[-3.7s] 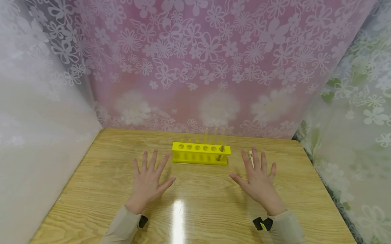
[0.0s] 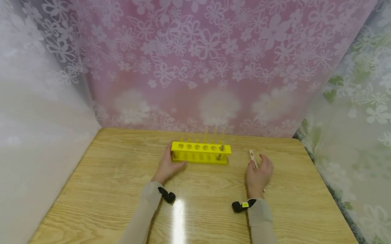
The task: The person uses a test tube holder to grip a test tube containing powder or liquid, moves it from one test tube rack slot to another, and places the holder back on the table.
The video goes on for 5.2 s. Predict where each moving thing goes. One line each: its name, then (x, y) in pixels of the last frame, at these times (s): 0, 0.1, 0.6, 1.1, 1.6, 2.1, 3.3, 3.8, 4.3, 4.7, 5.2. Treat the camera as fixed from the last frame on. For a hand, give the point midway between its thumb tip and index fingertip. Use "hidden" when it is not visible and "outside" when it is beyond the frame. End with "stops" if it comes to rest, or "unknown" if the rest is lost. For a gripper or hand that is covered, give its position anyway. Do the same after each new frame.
wooden test tube holder: (254, 161) (254, 161) (254, 162) (255, 162) (255, 162) (254, 162) (256, 159) (256, 155) (256, 150) (254, 146) (250, 143)
right hand: (260, 158) (260, 158) (259, 163) (260, 164) (260, 165) (259, 165) (260, 160) (259, 158) (258, 154) (257, 151) (253, 147)

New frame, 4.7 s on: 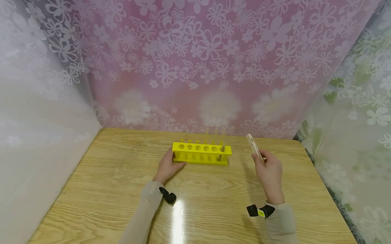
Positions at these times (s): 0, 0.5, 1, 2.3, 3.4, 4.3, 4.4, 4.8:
wooden test tube holder: (255, 147) (251, 144) (245, 140) (234, 141) (232, 145) (230, 147) stops
right hand: (258, 152) (253, 148) (248, 145) (241, 145) (238, 148) (237, 150) stops

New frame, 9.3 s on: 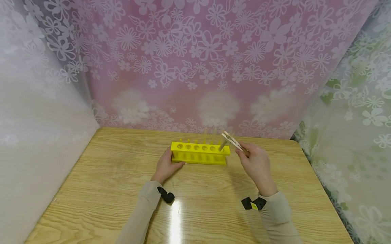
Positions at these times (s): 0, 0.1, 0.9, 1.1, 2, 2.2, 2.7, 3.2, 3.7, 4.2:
wooden test tube holder: (234, 142) (234, 142) (230, 141) (228, 141) (225, 144) (223, 145) (221, 147) (220, 148) stops
glass test tube with brown contents: (225, 142) (225, 142) (220, 141) (220, 141) (217, 143) (216, 144) (214, 147) stops
right hand: (240, 147) (240, 147) (236, 146) (235, 146) (231, 148) (230, 149) (228, 150) (227, 152) stops

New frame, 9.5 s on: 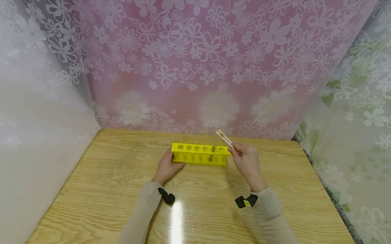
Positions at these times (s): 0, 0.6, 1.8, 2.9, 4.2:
wooden test tube holder: (227, 140) (231, 142) (248, 145) (253, 151) (258, 162)
right hand: (233, 146) (235, 147) (251, 148) (257, 153) (261, 165)

